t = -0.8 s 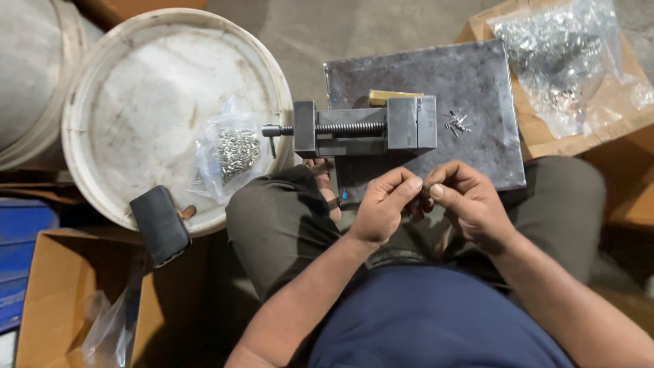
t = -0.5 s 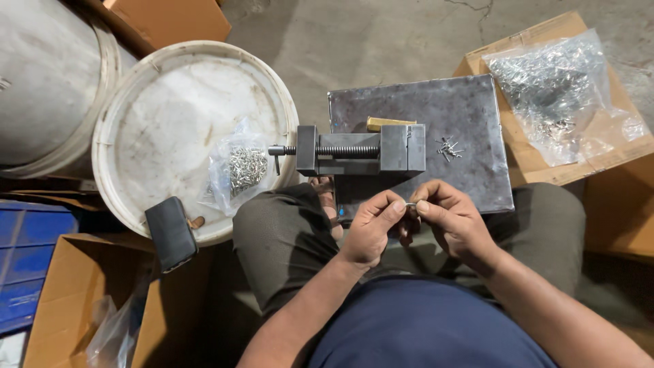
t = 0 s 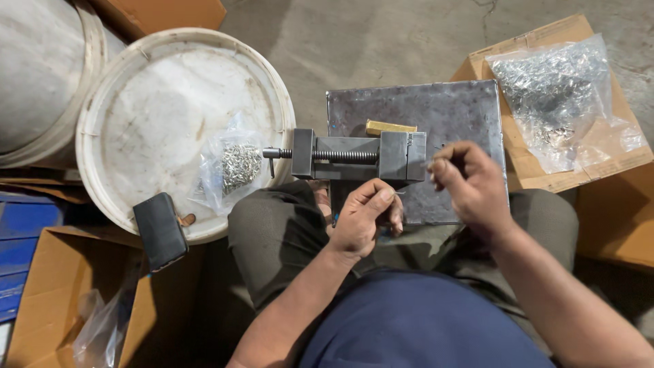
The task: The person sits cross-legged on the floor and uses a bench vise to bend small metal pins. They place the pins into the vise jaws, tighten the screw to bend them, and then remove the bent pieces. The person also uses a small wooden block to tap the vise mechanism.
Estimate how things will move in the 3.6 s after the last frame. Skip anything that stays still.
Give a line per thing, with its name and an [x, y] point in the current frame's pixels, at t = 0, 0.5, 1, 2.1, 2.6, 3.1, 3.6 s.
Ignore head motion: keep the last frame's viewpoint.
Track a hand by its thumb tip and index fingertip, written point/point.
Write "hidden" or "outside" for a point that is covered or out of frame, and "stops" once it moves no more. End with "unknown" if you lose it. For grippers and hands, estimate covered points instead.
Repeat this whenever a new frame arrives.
small metal pin: [426, 163] [413, 146] stops
small metal pin: hidden [398, 195] [399, 198] [412, 151] [408, 156] stops
left hand: [388, 191]/[393, 203] [387, 192]/[390, 205] [388, 194]/[393, 207] [400, 205]/[404, 208] [397, 210]/[402, 208] [401, 217]/[403, 215] [402, 215]/[405, 215]
right hand: [438, 166]/[438, 163] [424, 152]/[429, 148] [429, 154]/[432, 145] [420, 151]/[421, 145] [473, 141]/[476, 134] [460, 146]/[461, 138] [454, 146]/[456, 143]

